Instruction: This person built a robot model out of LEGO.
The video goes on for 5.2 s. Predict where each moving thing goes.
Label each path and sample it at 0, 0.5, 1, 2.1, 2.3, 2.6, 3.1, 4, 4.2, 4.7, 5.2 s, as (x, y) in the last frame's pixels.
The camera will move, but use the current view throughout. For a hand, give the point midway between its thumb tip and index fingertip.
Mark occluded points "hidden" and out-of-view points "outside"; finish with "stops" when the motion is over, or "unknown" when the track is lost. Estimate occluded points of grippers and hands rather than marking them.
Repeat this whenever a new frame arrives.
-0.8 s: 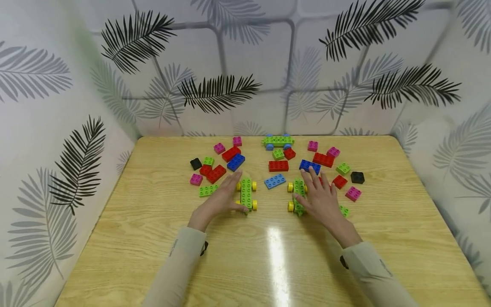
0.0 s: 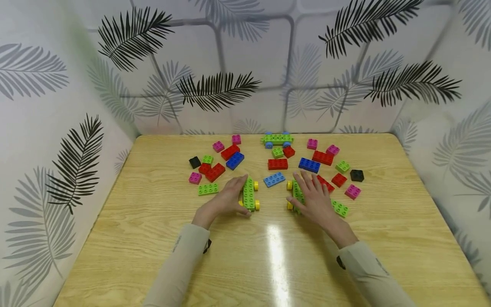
green LEGO car base with yellow wheels: (249, 194) (256, 202) (261, 208) (264, 214) stops
small pink square LEGO brick: (195, 178) (195, 178) (195, 178) (195, 178) (195, 178) (195, 178) (195, 178) (196, 177) (202, 174) (238, 184) (256, 196)
left hand: (251, 190) (257, 197) (262, 202) (265, 209) (257, 200) (234, 184) (213, 175) (202, 175) (208, 173) (242, 181) (259, 193)
right hand: (289, 183) (276, 189) (266, 199) (267, 210) stops

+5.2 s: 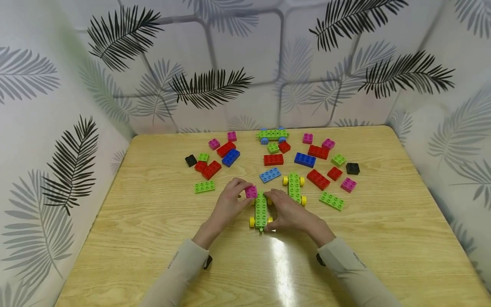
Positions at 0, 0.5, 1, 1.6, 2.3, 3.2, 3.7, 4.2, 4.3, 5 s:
small pink square LEGO brick: (251, 192) (259, 200) stops
left hand: (254, 189) (262, 197) (263, 197) (263, 197) (262, 197) (262, 197) (241, 187) (213, 184) stops

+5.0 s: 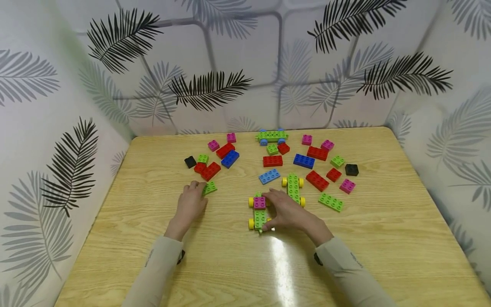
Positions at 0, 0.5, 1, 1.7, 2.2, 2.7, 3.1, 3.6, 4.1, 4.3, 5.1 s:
flat green LEGO plate: (208, 188) (219, 196) (220, 196) (245, 196) (257, 201) stops
left hand: (211, 188) (221, 193) (227, 193) (250, 193) (261, 197) stops

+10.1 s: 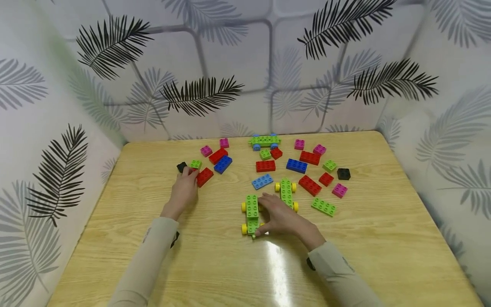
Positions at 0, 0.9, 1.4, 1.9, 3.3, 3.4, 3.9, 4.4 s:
small red square LEGO brick: (193, 172) (191, 182) (192, 197) (200, 206) (249, 198) stops
left hand: (203, 173) (200, 181) (201, 194) (206, 204) (254, 194) stops

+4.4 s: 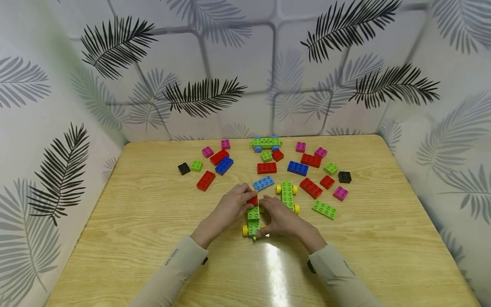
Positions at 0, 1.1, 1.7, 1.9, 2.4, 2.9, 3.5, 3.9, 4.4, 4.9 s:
green LEGO car base with yellow wheels: hidden (254, 221) (254, 222) (253, 222) (253, 222) (253, 222) (242, 213) (231, 203) (227, 194) (226, 193)
flat green LEGO plate: hidden (253, 210) (253, 210) (252, 211) (253, 211) (252, 210) (241, 203) (230, 192) (226, 184) (226, 182)
small red square LEGO brick: (252, 200) (253, 201) (253, 201) (252, 201) (253, 201) (253, 201) (241, 193) (230, 181) (226, 173) (225, 171)
left hand: (256, 196) (256, 196) (255, 196) (256, 197) (256, 196) (257, 196) (246, 190) (236, 180) (232, 172) (232, 169)

